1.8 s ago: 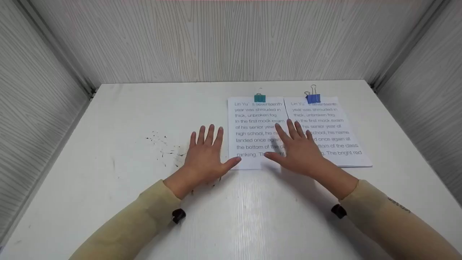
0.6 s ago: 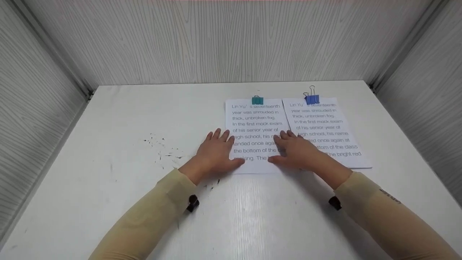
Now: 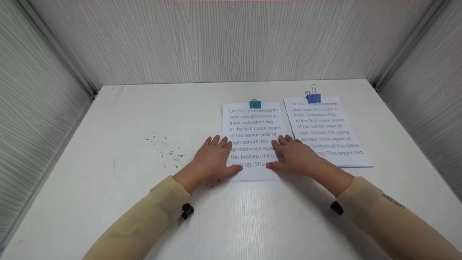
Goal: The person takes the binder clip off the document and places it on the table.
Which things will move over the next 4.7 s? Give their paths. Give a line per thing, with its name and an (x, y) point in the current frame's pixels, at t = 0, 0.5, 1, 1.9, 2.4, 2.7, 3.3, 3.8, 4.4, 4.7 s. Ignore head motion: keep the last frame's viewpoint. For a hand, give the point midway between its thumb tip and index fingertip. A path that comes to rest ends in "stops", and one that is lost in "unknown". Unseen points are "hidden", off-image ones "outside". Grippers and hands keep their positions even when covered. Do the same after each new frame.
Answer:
printed paper document: (254, 139) (253, 144) (251, 152) (249, 166) (249, 166) (249, 166) (250, 166) (249, 167) (251, 167) (254, 168)
teal binder clip: (256, 104) (255, 107) (253, 113) (250, 124) (250, 124) (250, 124) (250, 124) (250, 124) (251, 123) (253, 121)
left hand: (233, 150) (232, 155) (230, 165) (228, 182) (223, 136) (221, 123) (223, 122) (227, 128) stops

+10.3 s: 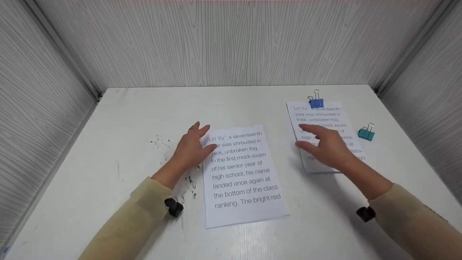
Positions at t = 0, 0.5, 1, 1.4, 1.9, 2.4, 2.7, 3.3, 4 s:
printed paper document: (239, 173) (239, 173) (240, 171) (233, 167) (212, 161) (194, 159) (184, 159) (174, 161) (174, 161)
left hand: (211, 132) (223, 169) (222, 177) (214, 172) (193, 167) (176, 164) (168, 164) unknown
right hand: (295, 131) (265, 175) (265, 185) (257, 179) (235, 174) (217, 171) (208, 171) (197, 172) (242, 149)

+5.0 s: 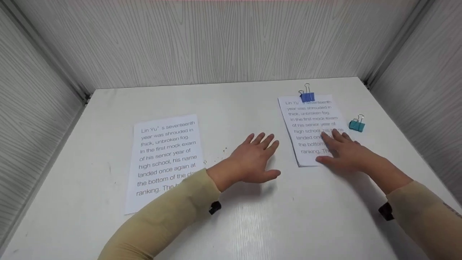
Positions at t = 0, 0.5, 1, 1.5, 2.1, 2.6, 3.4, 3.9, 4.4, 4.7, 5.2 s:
printed paper document: (318, 129) (318, 129) (302, 130) (291, 132) (277, 138) (262, 145) (252, 152) stops
blue binder clip: (308, 97) (308, 97) (294, 97) (285, 99) (271, 104) (259, 109) (247, 115) stops
right hand: (316, 142) (312, 144) (301, 145) (291, 147) (278, 155) (267, 164) (253, 173) stops

